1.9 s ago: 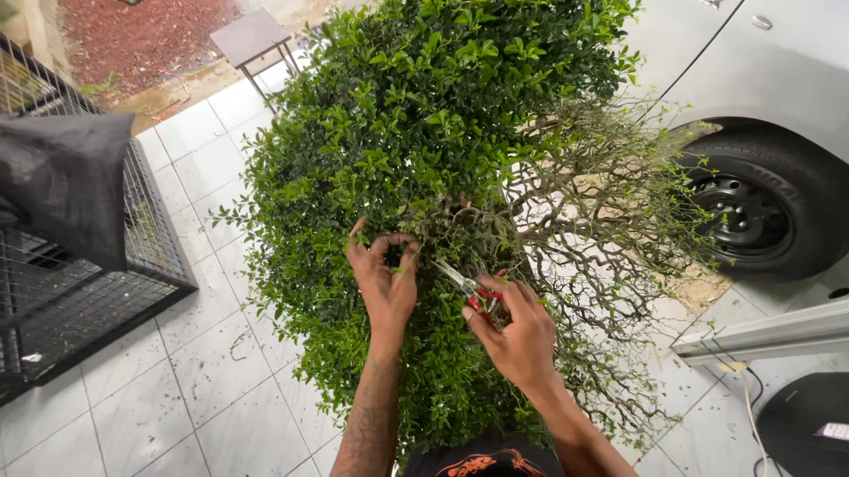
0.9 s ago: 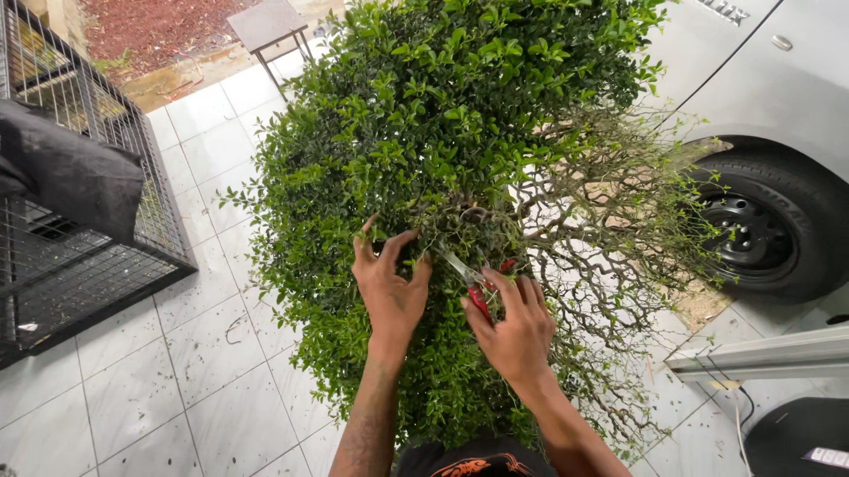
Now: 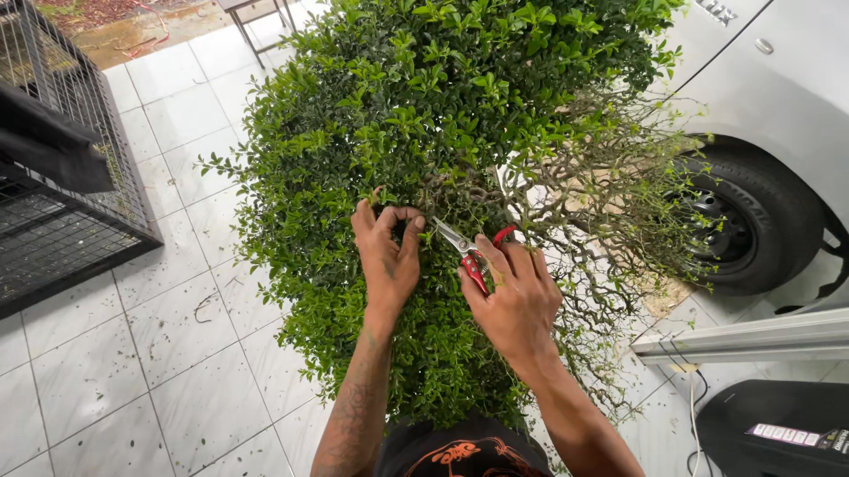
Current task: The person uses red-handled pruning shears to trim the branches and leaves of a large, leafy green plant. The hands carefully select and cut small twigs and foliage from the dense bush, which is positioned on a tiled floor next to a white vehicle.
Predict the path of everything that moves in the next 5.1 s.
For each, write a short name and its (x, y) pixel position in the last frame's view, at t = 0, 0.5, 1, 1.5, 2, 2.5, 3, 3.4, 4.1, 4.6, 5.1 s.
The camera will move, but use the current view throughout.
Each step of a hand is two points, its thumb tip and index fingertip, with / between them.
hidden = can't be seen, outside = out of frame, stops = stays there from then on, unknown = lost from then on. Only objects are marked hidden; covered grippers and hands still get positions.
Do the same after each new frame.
left hand: (417, 217)/(414, 216) (420, 217)/(415, 219) (420, 232)/(411, 215) (418, 223)/(417, 225) (433, 225)/(419, 209) (425, 224)/(427, 220) (412, 228)/(408, 225) (412, 229)/(410, 229) (410, 232)/(408, 231) (411, 235)/(408, 233) (413, 229)/(413, 226)
right hand: (459, 266)/(477, 242) (460, 267)/(476, 246) (471, 278)/(490, 252) (471, 280)/(489, 254) (471, 277)/(490, 252) (475, 281)/(495, 254) (457, 275)/(476, 248) stops

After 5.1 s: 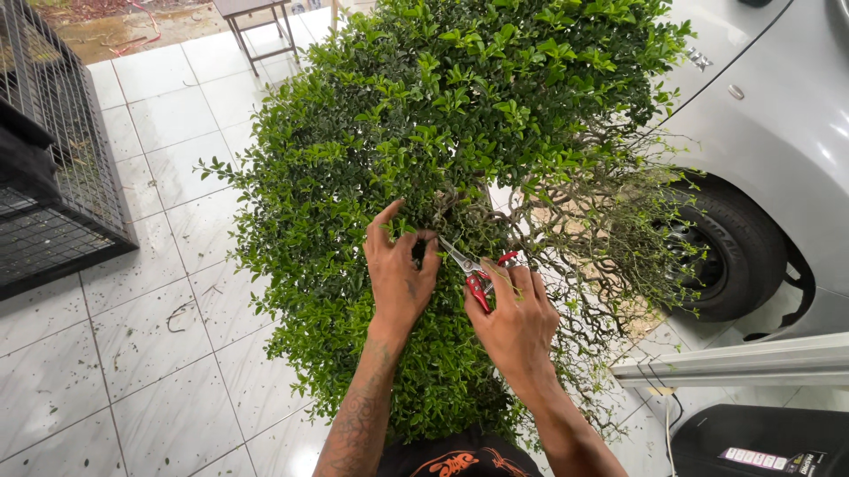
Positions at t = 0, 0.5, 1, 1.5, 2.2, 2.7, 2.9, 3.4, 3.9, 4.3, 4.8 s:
red-handled pruning shears: (475, 273) (496, 285) (477, 275) (468, 269) (478, 275) (463, 271) (460, 267) (470, 284) (474, 279) (478, 281) (485, 288)
left hand: (429, 244)/(430, 241) (421, 241)/(419, 242) (428, 245)/(423, 243) (426, 238)/(420, 246) (428, 239)/(424, 245) (424, 240)/(424, 244) (422, 240)/(424, 243) (415, 239)/(420, 248) (430, 229)/(410, 260) (432, 236)/(426, 237) (419, 234)/(426, 222)
right hand: (467, 286)/(485, 263) (487, 301)/(507, 278) (466, 289)/(488, 266) (458, 283)/(479, 267) (468, 287)/(488, 265) (453, 284)/(474, 261) (448, 276)/(471, 255) (458, 294)/(480, 273) (462, 291)/(486, 266) (465, 295)/(487, 269) (476, 302)/(494, 276)

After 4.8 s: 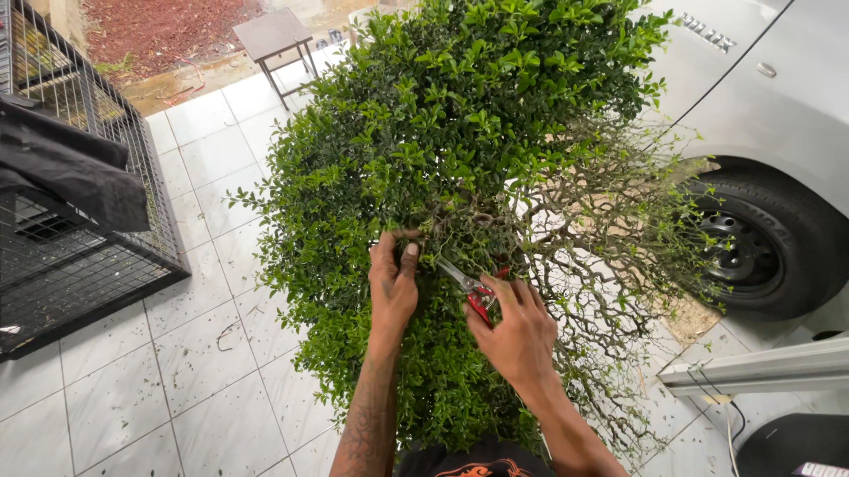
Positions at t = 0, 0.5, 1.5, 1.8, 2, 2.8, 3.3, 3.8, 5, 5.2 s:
red-handled pruning shears: (475, 290) (473, 284) (471, 288) (478, 291) (481, 291) (488, 292) (477, 287) (463, 284) (454, 284) (454, 282)
left hand: (408, 242)/(414, 231) (417, 253)/(413, 246) (424, 242)/(408, 259) (413, 246)/(407, 240) (420, 255)/(428, 236) (412, 265)/(420, 257) (418, 251)/(403, 244) (411, 256)/(405, 238) (405, 257)/(407, 262) (405, 257)/(405, 258)
right hand: (466, 304)/(484, 278) (464, 298)/(482, 272) (463, 306)/(483, 281) (468, 308)/(487, 284) (467, 307)/(489, 282) (479, 310)/(498, 284) (467, 302)/(487, 278) (454, 300)/(472, 273) (448, 299)/(462, 274) (444, 296)/(459, 272)

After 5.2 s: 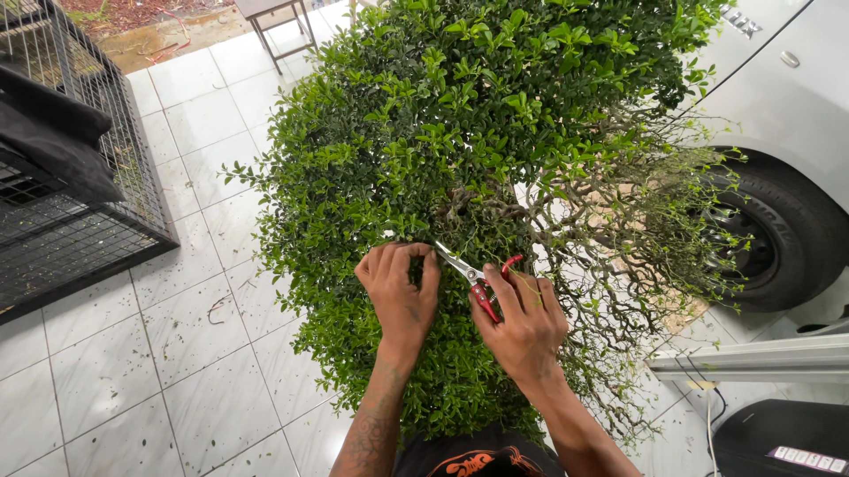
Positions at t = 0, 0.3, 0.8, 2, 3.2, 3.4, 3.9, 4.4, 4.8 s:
red-handled pruning shears: (478, 280) (479, 291) (494, 297) (486, 284) (483, 279) (482, 276) (486, 280) (486, 279) (488, 286)
right hand: (466, 293)/(484, 269) (476, 307)/(490, 285) (488, 314)/(506, 290) (483, 302)/(498, 280) (477, 289)/(488, 264) (475, 289)/(487, 265) (479, 293)/(491, 269) (477, 292)/(487, 272) (483, 305)/(492, 286)

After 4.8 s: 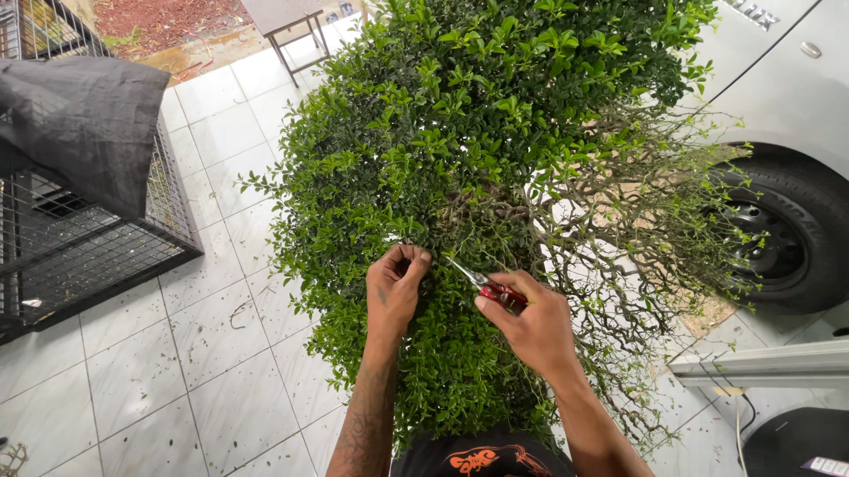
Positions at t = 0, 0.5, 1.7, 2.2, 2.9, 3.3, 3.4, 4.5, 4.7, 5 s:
red-handled pruning shears: (486, 285) (476, 282) (481, 288) (476, 300) (474, 299) (489, 328) (492, 332) (477, 287) (470, 281) (458, 273)
left hand: (425, 252)/(424, 268) (424, 258)/(425, 271) (436, 254)/(423, 265) (428, 256)/(430, 265) (426, 264)/(430, 269) (423, 248)/(427, 265) (425, 242)/(424, 258) (443, 235)/(421, 255) (418, 234)/(419, 250) (407, 234)/(412, 243)
right hand: (480, 303)/(490, 285) (480, 288)/(478, 294) (489, 299)/(483, 301) (481, 294)/(468, 306) (481, 300)/(474, 312) (502, 345)/(492, 340) (503, 347)/(494, 337) (466, 303)/(491, 279) (458, 297)/(481, 273) (449, 290)/(469, 267)

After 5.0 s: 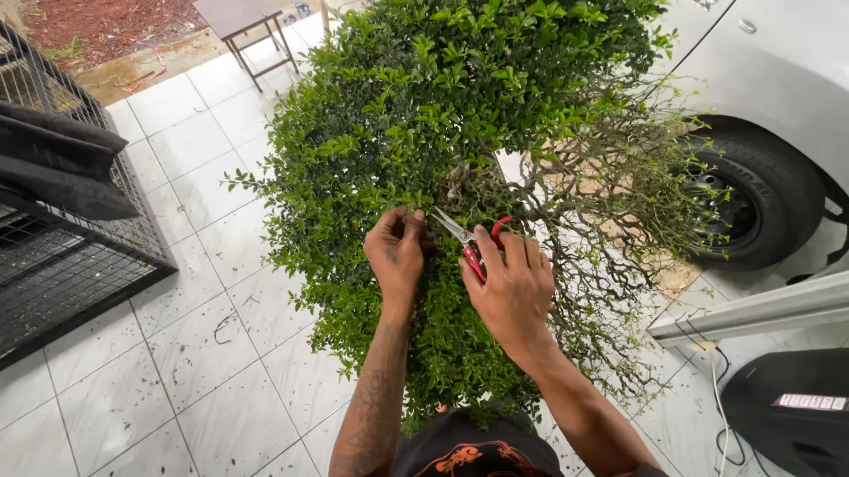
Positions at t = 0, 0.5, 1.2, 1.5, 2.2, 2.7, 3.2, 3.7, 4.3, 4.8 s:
red-handled pruning shears: (470, 241) (469, 244) (465, 254) (488, 252) (479, 247) (490, 250) (482, 247) (485, 249) (482, 252) (503, 259)
left hand: (416, 209)/(421, 218) (411, 211)/(417, 219) (404, 212)/(409, 215) (430, 215)/(420, 225) (403, 217)/(405, 252) (432, 212)/(432, 234) (435, 219)/(437, 222) (432, 209)/(430, 236) (433, 216)/(435, 226) (454, 221)/(453, 202)
right hand: (462, 259)/(479, 234) (460, 261)/(477, 234) (459, 271)/(472, 249) (478, 268)/(496, 240) (470, 263)/(487, 238) (480, 262)/(498, 237) (473, 259)/(489, 235) (476, 259)/(490, 238) (476, 268)/(489, 245) (493, 271)/(509, 250)

